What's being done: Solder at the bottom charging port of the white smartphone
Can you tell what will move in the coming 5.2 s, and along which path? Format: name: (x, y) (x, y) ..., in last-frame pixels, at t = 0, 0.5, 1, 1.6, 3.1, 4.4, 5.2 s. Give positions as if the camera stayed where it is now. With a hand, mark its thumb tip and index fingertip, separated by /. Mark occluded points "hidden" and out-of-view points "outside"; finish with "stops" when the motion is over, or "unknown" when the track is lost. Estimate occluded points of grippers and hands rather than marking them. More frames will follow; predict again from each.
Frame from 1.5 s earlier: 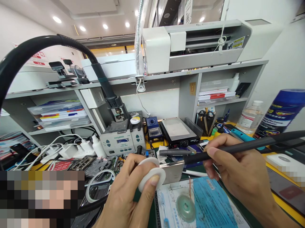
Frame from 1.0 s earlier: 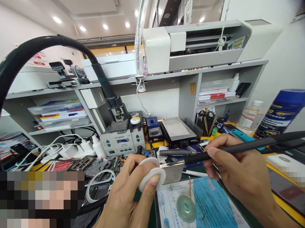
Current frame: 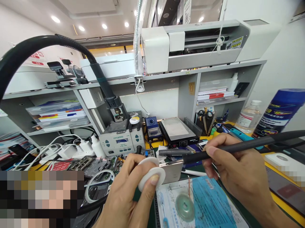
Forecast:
left hand: (153, 175)/(163, 169) (153, 177)/(163, 168) (152, 176)/(163, 165) (152, 175)/(163, 168) (150, 176)/(160, 169) (151, 178)/(161, 172) (149, 179)/(157, 174)

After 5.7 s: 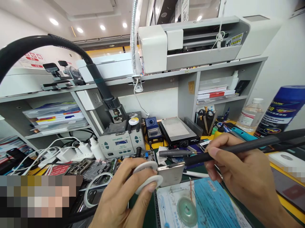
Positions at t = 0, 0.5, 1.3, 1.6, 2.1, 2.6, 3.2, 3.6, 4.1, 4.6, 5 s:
black soldering iron: (234, 149) (234, 149) (231, 151) (232, 148) (229, 145) (232, 158) (232, 158) (231, 158) (230, 154) (231, 150) (230, 149)
white solder wire spool: (148, 176) (147, 169) (148, 171) (147, 171) (143, 170) (144, 171) (145, 172) (145, 172) (145, 173) (146, 174) (148, 174)
left hand: (147, 182)/(159, 178) (148, 176)/(160, 172) (149, 178)/(162, 173) (148, 179)/(161, 173) (142, 179)/(154, 174) (142, 178)/(156, 173) (144, 180)/(157, 176) (145, 179)/(158, 175) (145, 179)/(158, 176) (145, 182)/(157, 177) (144, 183)/(158, 176)
right hand: (204, 144)/(211, 154) (207, 144)/(212, 152) (204, 145)/(211, 153) (207, 146)/(209, 148) (217, 142)/(213, 145) (211, 159)/(212, 158) (213, 163)/(212, 160) (211, 163)/(211, 159) (209, 159)/(207, 156) (209, 148)/(212, 155) (206, 147)/(215, 160)

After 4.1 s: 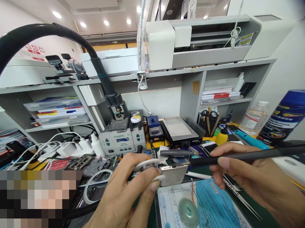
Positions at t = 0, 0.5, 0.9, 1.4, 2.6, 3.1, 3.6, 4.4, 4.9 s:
white solder wire spool: (149, 172) (150, 173) (152, 173) (153, 175) stops
left hand: (149, 179)/(162, 176) (149, 182)/(162, 177) (148, 182)/(162, 176) (149, 182)/(165, 176) (151, 184)/(168, 180) (152, 184)/(167, 179) (152, 185)/(167, 181) (152, 186)/(167, 183) (150, 184)/(166, 182)
right hand: (216, 161)/(213, 157) (217, 149)/(219, 157) (214, 148)/(222, 162) (210, 150)/(221, 163) (210, 146)/(224, 163) (211, 145)/(223, 163) (211, 144)/(224, 162) (211, 145)/(222, 162) (209, 149)/(225, 163)

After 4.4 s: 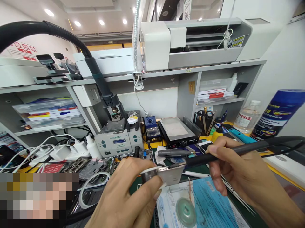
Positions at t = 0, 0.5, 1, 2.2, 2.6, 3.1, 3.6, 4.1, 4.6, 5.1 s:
black soldering iron: (234, 151) (234, 151) (235, 153) (235, 166) (235, 165) (236, 165) (234, 155) (235, 153) stops
right hand: (206, 144)/(217, 160) (205, 148)/(220, 161) (210, 153)/(211, 155) (211, 163)/(212, 164) (212, 162)/(213, 163) (214, 163)/(214, 162) (210, 150)/(216, 162) (208, 147)/(215, 160) (206, 151)/(216, 160) (208, 147)/(217, 159)

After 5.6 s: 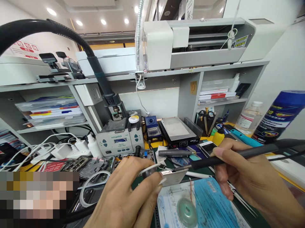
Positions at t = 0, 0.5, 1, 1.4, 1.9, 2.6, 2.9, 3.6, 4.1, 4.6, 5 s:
left hand: (151, 184)/(164, 179) (153, 182)/(164, 172) stops

